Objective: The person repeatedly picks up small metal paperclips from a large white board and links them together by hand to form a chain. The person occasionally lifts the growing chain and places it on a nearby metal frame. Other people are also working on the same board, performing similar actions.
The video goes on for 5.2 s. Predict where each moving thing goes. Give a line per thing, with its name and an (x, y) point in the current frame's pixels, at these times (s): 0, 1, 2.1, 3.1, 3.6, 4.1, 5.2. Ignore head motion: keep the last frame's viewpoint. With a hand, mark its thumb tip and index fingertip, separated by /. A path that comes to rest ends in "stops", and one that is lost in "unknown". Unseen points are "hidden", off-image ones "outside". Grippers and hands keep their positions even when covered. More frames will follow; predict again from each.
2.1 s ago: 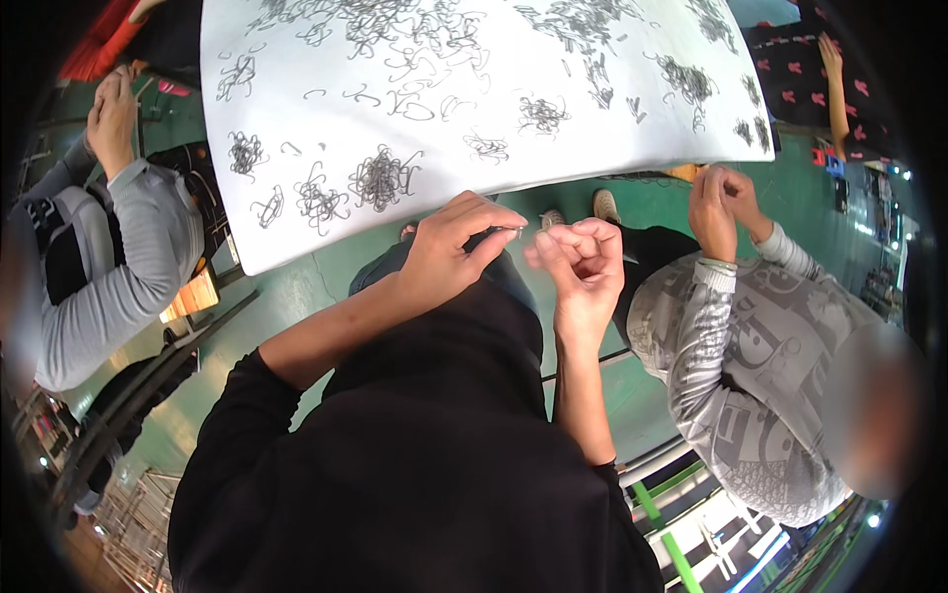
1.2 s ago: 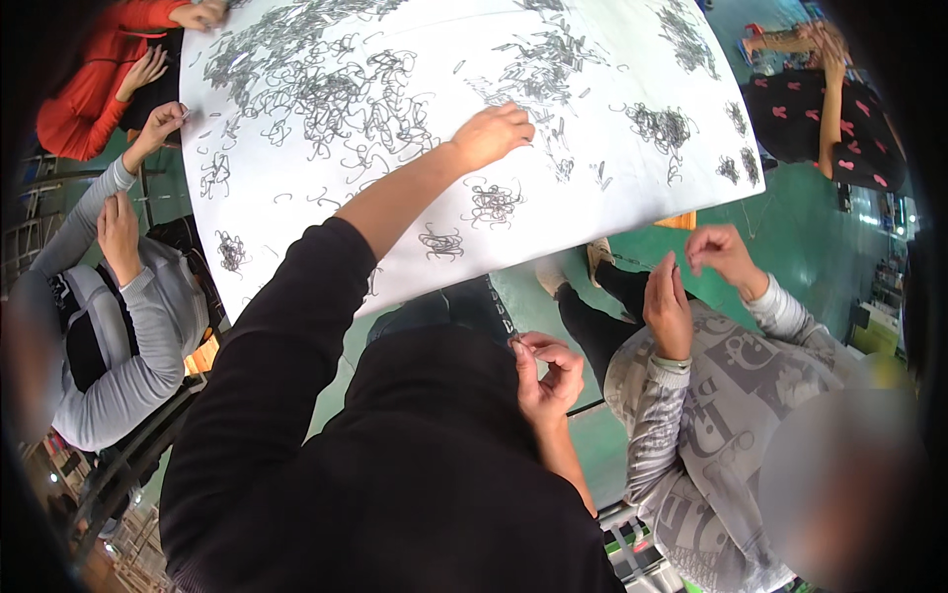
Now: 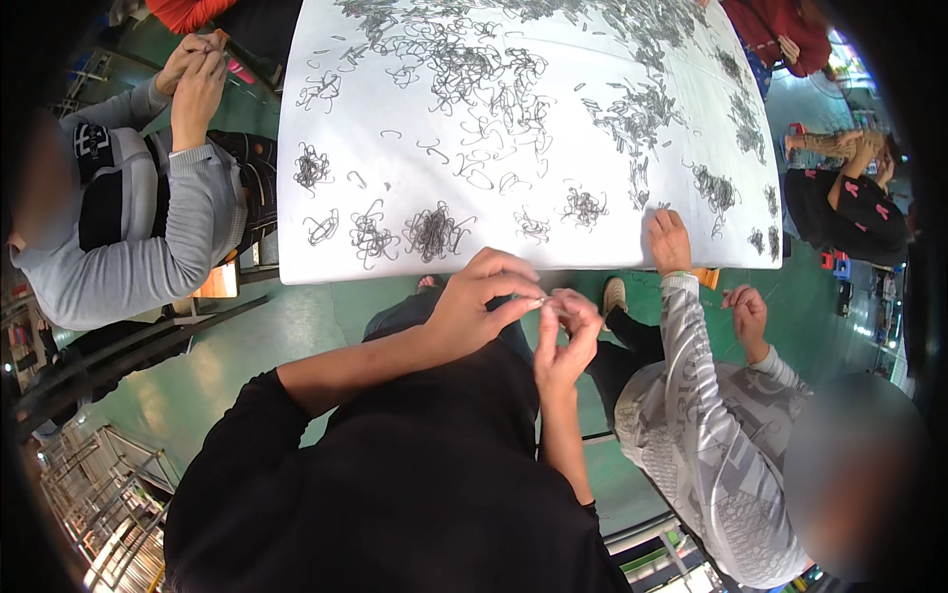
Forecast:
chain of linked metal clips: (544, 301) hidden hidden (583, 313) (576, 295) (564, 310) hidden
small metal clip: hidden hidden hidden hidden (595, 152) (573, 296) hidden
left hand: (529, 307)/(536, 298) (535, 315)/(538, 306) (531, 324)/(536, 314) (593, 147)/(598, 138) (591, 152)/(592, 147) (563, 296)/(566, 291) (551, 309)/(558, 299)
right hand: (544, 303)/(559, 301) (510, 125)/(513, 117) (573, 233)/(591, 221) (581, 344)/(604, 356) (581, 327)/(602, 337) (559, 315)/(576, 325) (539, 167)/(543, 161)

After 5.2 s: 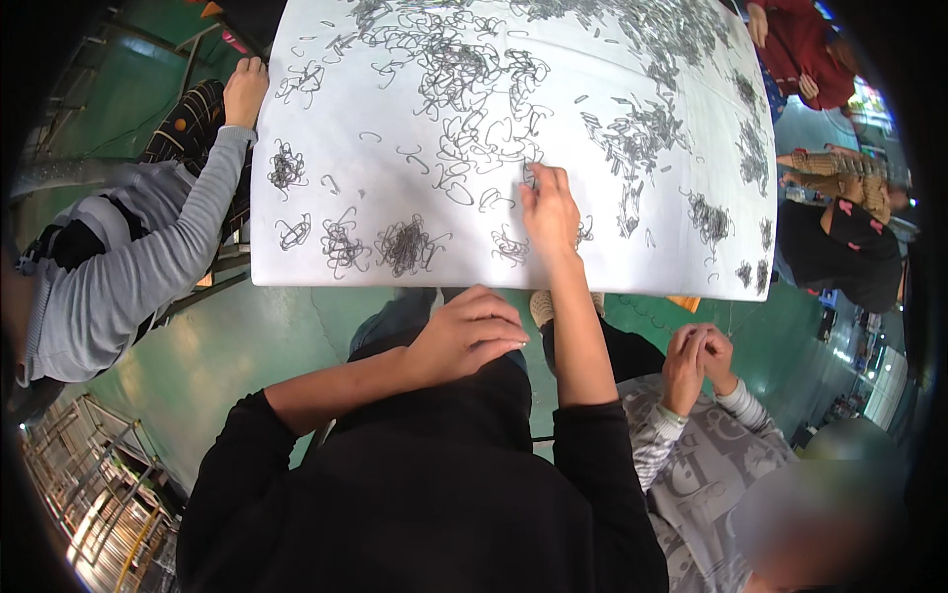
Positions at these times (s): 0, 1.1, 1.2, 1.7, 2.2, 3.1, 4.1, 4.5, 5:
chain of linked metal clips: hidden hidden hidden hidden (548, 350) (539, 323) (516, 342) hidden hidden
curved wire hook: hidden hidden hidden (548, 320) (567, 347) hidden hidden hidden hidden
left hand: (516, 345)/(524, 337) (518, 334)/(526, 322) (515, 333)/(523, 322) (511, 331)/(522, 325) (535, 352)/(554, 342) (590, 138)/(591, 132) (502, 337)/(516, 334) (492, 343)/(500, 337) (493, 340)/(501, 330)
right hand: (525, 183)/(530, 175) (545, 124)/(544, 129) (564, 133)/(561, 138) (566, 319)/(587, 319) (562, 359)/(575, 374) (543, 356)/(557, 373) (515, 342)/(523, 351) (507, 206)/(509, 201) (515, 155)/(512, 144)

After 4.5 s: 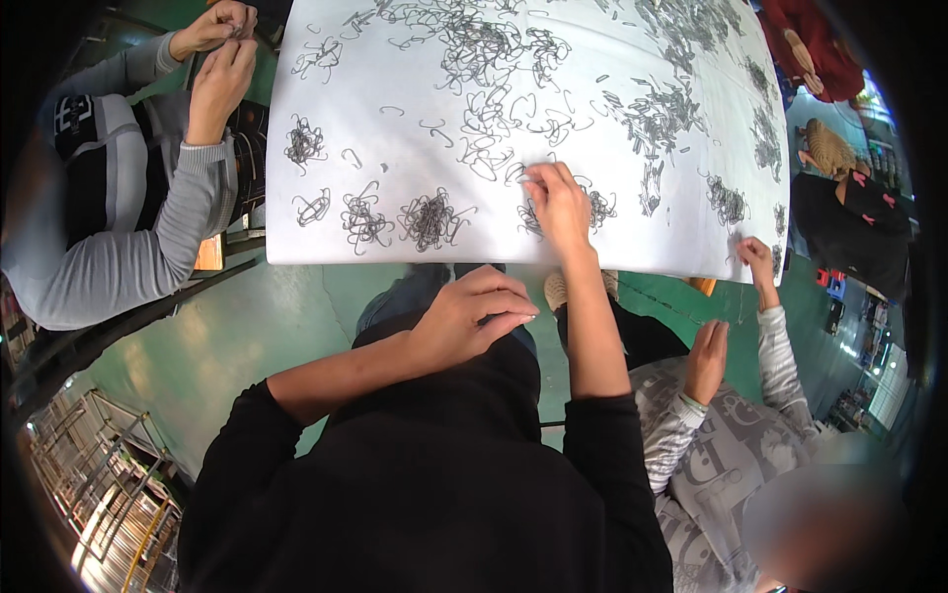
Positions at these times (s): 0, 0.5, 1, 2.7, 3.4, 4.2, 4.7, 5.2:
chain of linked metal clips: hidden hidden hidden hidden (574, 321) (581, 289) (566, 297) (572, 308)
small metal clip: hidden hidden hidden hidden hidden hidden (601, 267) (587, 292)
left hand: (522, 318)/(531, 311) (523, 315)/(531, 304) (539, 312)/(548, 297) (538, 321)/(544, 311) (561, 299)/(581, 284) (608, 110)/(607, 103) (593, 266)/(597, 258) (577, 298)/(579, 293)
right hand: (531, 181)/(533, 177) (537, 132)/(533, 121) (528, 99)/(497, 70) (584, 252)/(599, 240) (583, 336)/(598, 349) (581, 320)/(596, 332) (572, 313)/(583, 327) (564, 317)/(574, 332)

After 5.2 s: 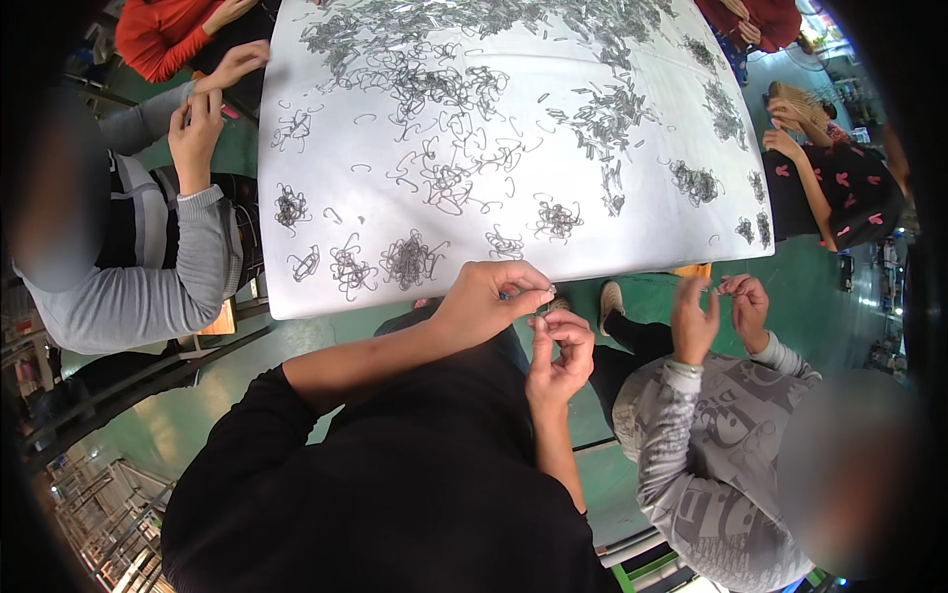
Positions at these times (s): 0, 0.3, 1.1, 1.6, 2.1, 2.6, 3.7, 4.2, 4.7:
chain of linked metal clips: (544, 310) (553, 304) hidden hidden hidden (541, 321) (583, 299) (564, 308) (553, 313)
curved wire hook: hidden hidden hidden hidden (554, 214) (562, 309) hidden hidden hidden
small metal clip: hidden hidden hidden hidden hidden hidden hidden (563, 119) (568, 296)
left hand: (544, 298)/(546, 293) (545, 303)/(550, 297) (539, 320)/(543, 308) (529, 319)/(530, 307) (516, 312)/(520, 304) (532, 320)/(537, 311) (533, 105)/(536, 95) (550, 132)/(556, 123) (558, 301)/(566, 295)
right hand: (538, 320)/(550, 331) (538, 318)/(549, 328) (467, 117)/(473, 115) (503, 142)/(502, 131) (560, 214)/(556, 216) (559, 319)/(559, 320) (596, 329)/(603, 330) (578, 327)/(583, 331) (552, 320)/(559, 323)

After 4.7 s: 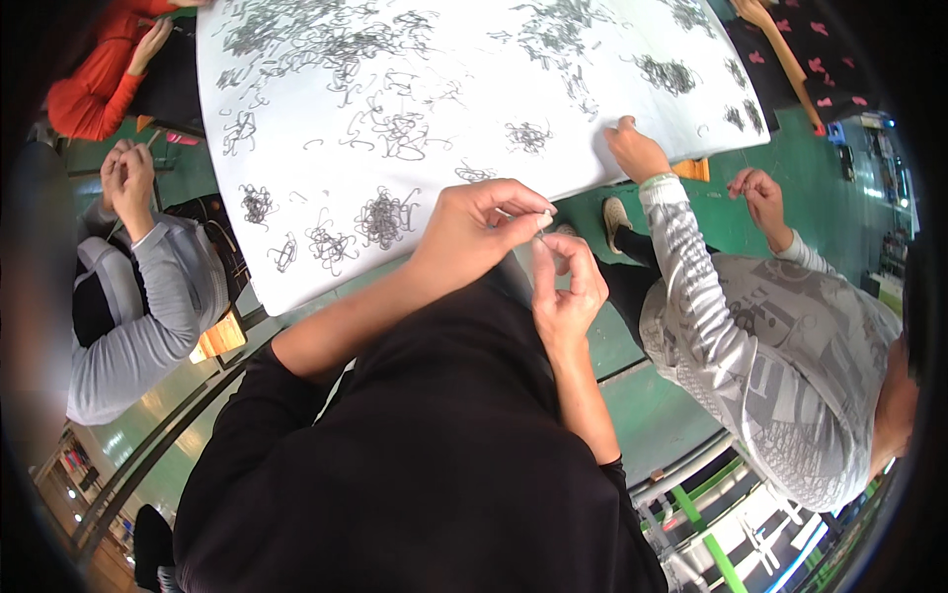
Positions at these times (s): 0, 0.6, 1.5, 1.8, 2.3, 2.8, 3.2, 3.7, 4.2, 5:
chain of linked metal clips: (539, 236) hidden hidden hidden hidden hidden hidden hidden (563, 260) (629, 453)
small metal clip: (550, 213) (521, 209) hidden hidden hidden hidden hidden hidden hidden hidden
left hand: (540, 221)/(548, 212) (507, 219)/(511, 211) (519, 244)/(525, 230) (529, 267)/(534, 256) (520, 276)/(528, 269) (520, 272)/(522, 262) (516, 268)/(518, 258) (510, 260)/(515, 249) (539, 295)/(559, 269) (601, 291)/(626, 262)
right hand: (541, 243)/(548, 245) (518, 245)/(526, 248) (530, 252)/(538, 252) (557, 205)/(557, 199) (411, 56)/(409, 55) (401, 50)/(402, 45) (428, 53)/(439, 42) (543, 222)/(569, 208) (570, 308)/(595, 308) (679, 561)/(693, 563)

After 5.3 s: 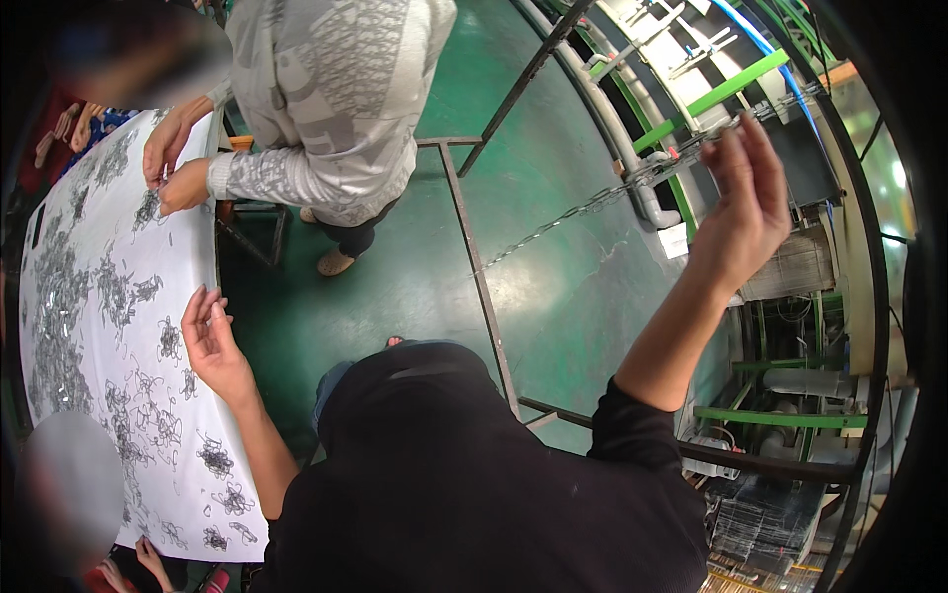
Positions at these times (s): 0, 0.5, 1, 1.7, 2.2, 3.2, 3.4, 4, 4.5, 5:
chain of linked metal clips: (592, 202) (707, 148) (714, 135) (654, 148) (654, 148) (654, 148) (654, 148) hidden hidden hidden
curved wire hook: hidden hidden hidden hidden hidden hidden hidden (251, 319) (174, 365) (179, 328)
left hand: (215, 307)/(201, 287) (230, 300)/(219, 284) (236, 307)/(226, 290) (242, 309)/(233, 293) (238, 322)/(227, 308) (353, 290)/(349, 276) (409, 287)/(408, 268) (230, 316)/(231, 308) (157, 366)/(158, 359) (128, 347)/(127, 348)
right hand: (730, 135)/(742, 114) (824, 94)/(830, 91) (829, 77)/(835, 84) (823, 102)/(833, 114) (541, 248)/(561, 238) (503, 257)/(496, 262) (414, 301)/(408, 314) (253, 343)/(249, 343) (172, 371)/(190, 386) (175, 328)/(188, 341)

